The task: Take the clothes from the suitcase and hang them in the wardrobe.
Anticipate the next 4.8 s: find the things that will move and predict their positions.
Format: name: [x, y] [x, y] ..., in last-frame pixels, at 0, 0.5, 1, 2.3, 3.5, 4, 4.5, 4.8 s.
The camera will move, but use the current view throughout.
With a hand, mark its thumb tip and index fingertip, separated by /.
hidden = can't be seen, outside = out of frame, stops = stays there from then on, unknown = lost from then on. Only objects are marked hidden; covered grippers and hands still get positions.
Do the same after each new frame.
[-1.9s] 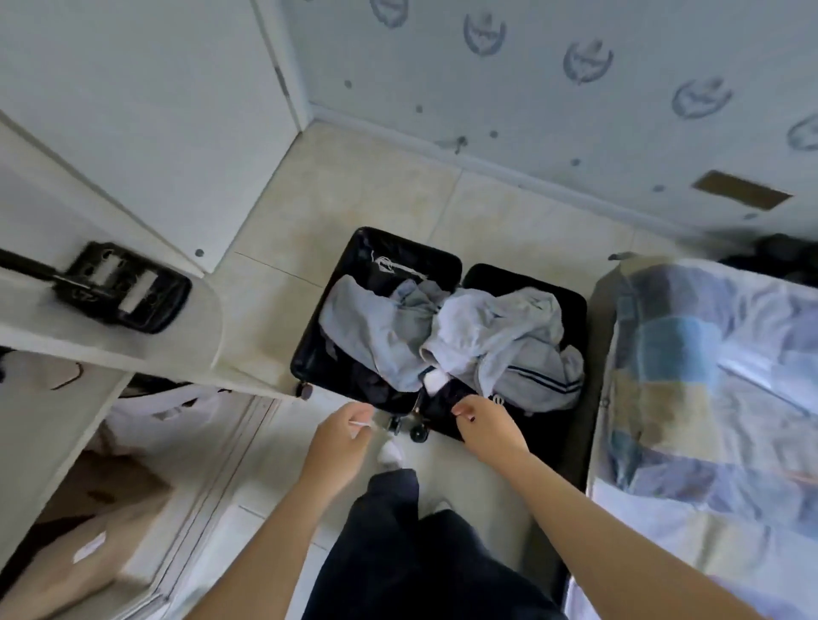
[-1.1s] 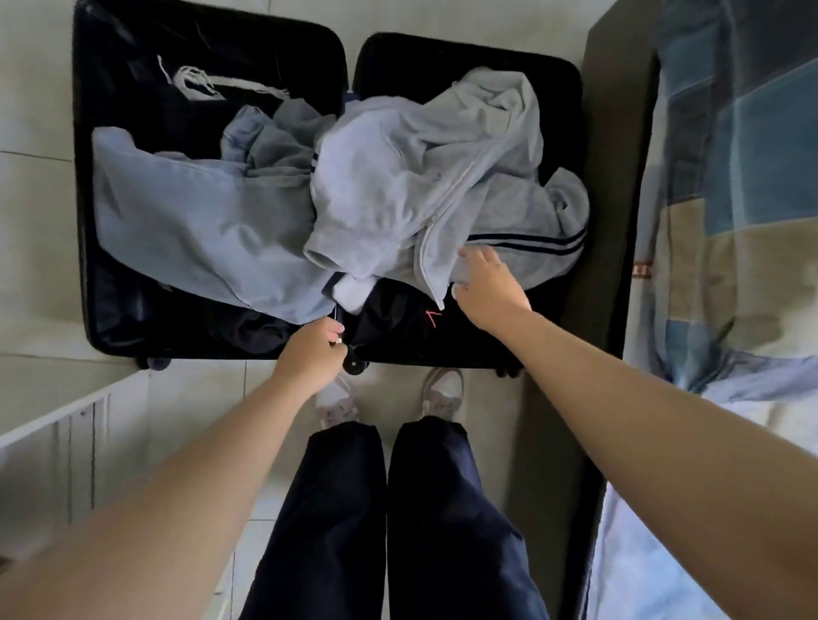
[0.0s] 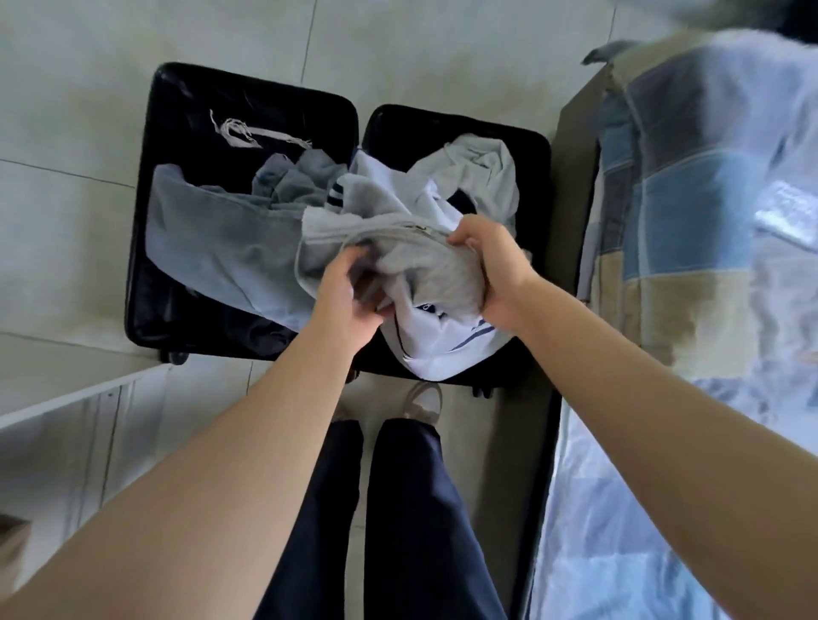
gray zip-up jacket with striped sleeves: [409, 268] [261, 376] hidden hidden hidden hidden hidden hidden
left hand: [380, 246]/[380, 254] outside/[142, 232] unknown
right hand: [444, 244]/[424, 256] [413, 462]/[299, 352] unknown

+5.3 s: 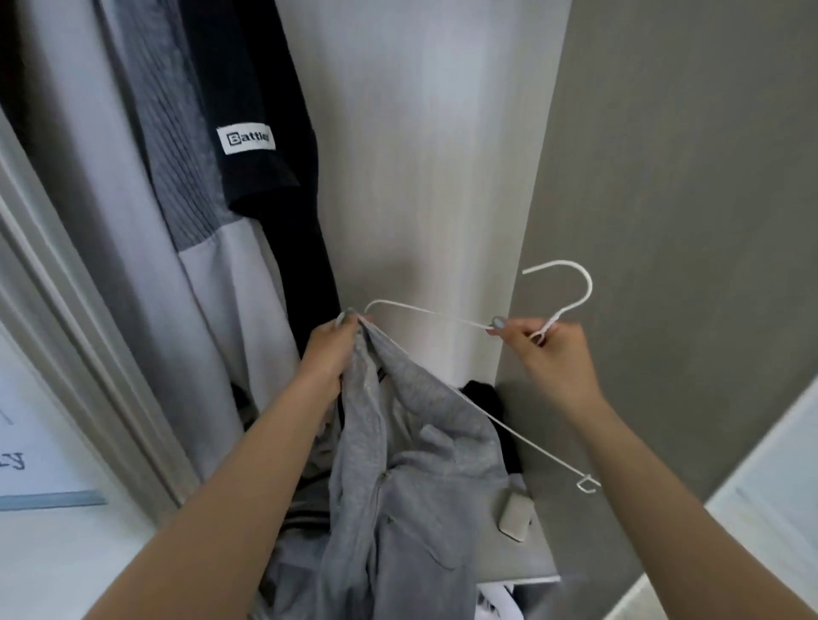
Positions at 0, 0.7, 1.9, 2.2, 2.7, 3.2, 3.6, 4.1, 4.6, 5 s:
gray zip-up jacket with striped sleeves: [396, 492] [415, 552] [384, 538] [378, 540] [401, 528] [419, 505] [452, 430] [500, 263] [489, 155] [407, 60]
white wire hanger: [492, 364] [491, 468] [408, 423] [397, 441] [425, 412] [431, 359] [443, 260] [463, 11] outside outside
left hand: [352, 312]/[372, 323] [436, 388]/[452, 397] [340, 417]/[345, 415] [325, 429]/[328, 428] [353, 413]/[360, 418] [362, 369]/[368, 369] [362, 272]/[376, 272] [351, 42]/[365, 63] [336, 39]/[351, 12] outside
right hand: [497, 320]/[490, 326] [474, 425]/[473, 455] [450, 495]/[469, 503] [478, 484]/[473, 486] [519, 446]/[527, 462] [515, 412]/[493, 402] [539, 295]/[551, 314] [617, 24]/[631, 73] outside outside

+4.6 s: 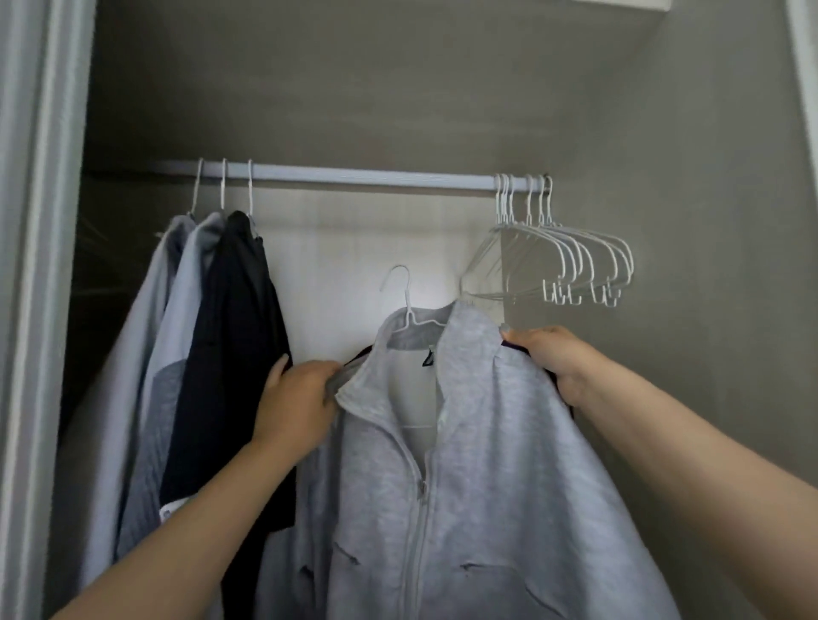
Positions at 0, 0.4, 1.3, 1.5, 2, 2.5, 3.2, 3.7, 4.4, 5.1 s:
gray zip-up jacket with striped sleeves: [460, 486] [383, 415] [287, 395] [287, 432] outside stops
white wire hanger: [412, 325] [345, 221] [255, 185] [251, 183] hidden hidden hidden hidden hidden hidden
left hand: [333, 390]/[345, 371] [219, 331]/[229, 258] [229, 329]/[238, 277] [234, 312]/[258, 289] outside outside unknown
right hand: [495, 331]/[496, 351] [404, 244]/[400, 247] [277, 223]/[291, 242] [287, 233]/[289, 276] outside unknown

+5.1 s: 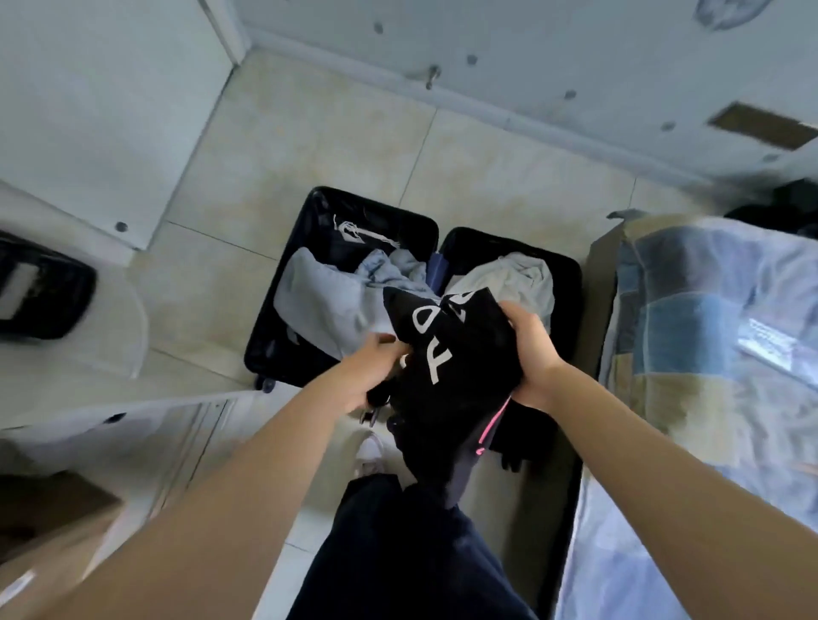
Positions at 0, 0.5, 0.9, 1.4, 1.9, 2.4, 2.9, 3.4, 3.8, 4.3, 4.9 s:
black long-sleeve shirt with white lettering: [450, 377] [232, 426] outside outside hidden hidden hidden hidden hidden hidden hidden
left hand: [414, 344]/[405, 342] [154, 491]/[157, 463] outside unknown
right hand: [486, 306]/[457, 323] [281, 334]/[249, 360] [91, 617]/[88, 613] outside outside outside unknown

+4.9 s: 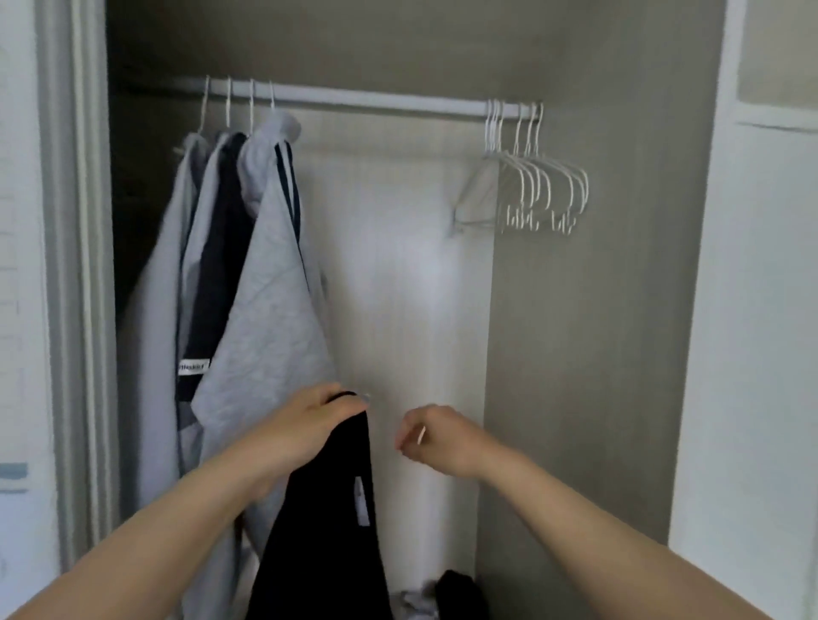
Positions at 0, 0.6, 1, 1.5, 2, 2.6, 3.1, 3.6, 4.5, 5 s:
black long-sleeve shirt with white lettering: [326, 524] [354, 371] [314, 353] [295, 364] [291, 405] [309, 568] outside outside outside outside
white wire hanger: hidden hidden [475, 185] [409, 168] [366, 271] [425, 480] outside outside outside [421, 613]
left hand: [369, 396]/[376, 414] [369, 233]/[363, 260] [345, 234]/[340, 256] [330, 258]/[328, 280] [326, 299]/[323, 318] [359, 411]/[357, 425] [336, 526]/[319, 547] [326, 568]/[314, 590] [357, 570]/[366, 575] [378, 536]/[375, 543]
right hand: [406, 449]/[398, 450] [512, 165]/[507, 135] [516, 162]/[514, 144] [438, 165]/[418, 155] [385, 274]/[375, 270] [446, 427]/[429, 440] [477, 581]/[475, 602] [443, 618]/outside [435, 589]/[431, 613] [428, 554]/[435, 534]

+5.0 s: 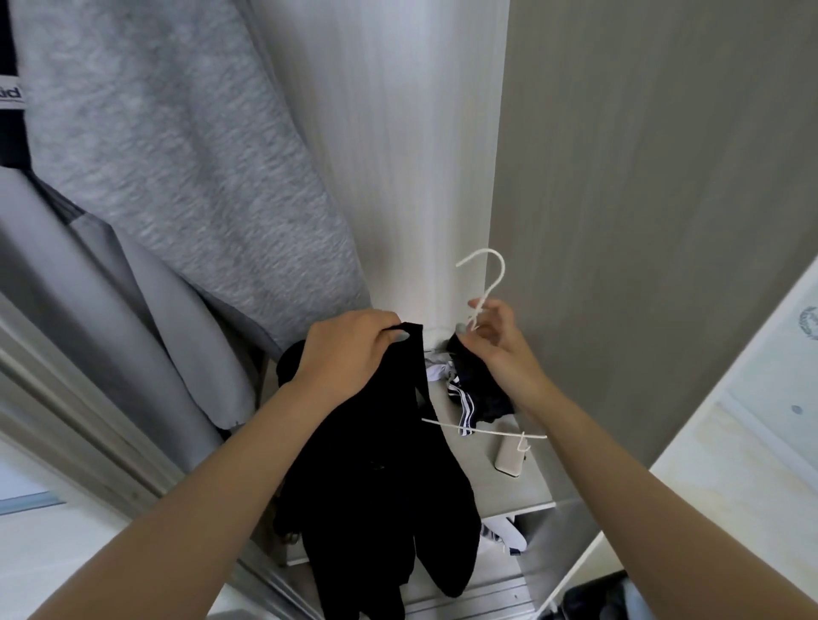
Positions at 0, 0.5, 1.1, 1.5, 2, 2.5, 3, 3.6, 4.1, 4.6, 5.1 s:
gray zip-up jacket with striped sleeves: [192, 160] [192, 160] [192, 160] [192, 160] [192, 160] [192, 160] [192, 160] [136, 45] [131, 67] [248, 205] [248, 205]
black long-sleeve shirt with white lettering: [377, 473] [369, 469] [369, 457] [398, 461] [436, 417] [468, 327] [516, 253] outside outside outside outside
white wire hanger: [463, 384] [439, 322] [409, 323] [397, 352] [419, 256] [480, 91] outside outside outside outside hidden
left hand: [403, 322]/[400, 329] [365, 303]/[366, 311] [328, 312]/[329, 323] [320, 358]/[326, 359] [346, 281]/[358, 278] [347, 155]/[362, 156] [306, 132]/[300, 119] outside outside outside [489, 395]/[514, 383]
right hand: [462, 330]/[467, 311] [399, 418]/[396, 379] [463, 430]/[461, 409] [520, 382]/[515, 378] [506, 281]/[497, 235] [647, 107]/[633, 133] outside/[624, 10] outside outside outside [598, 370]/[586, 370]

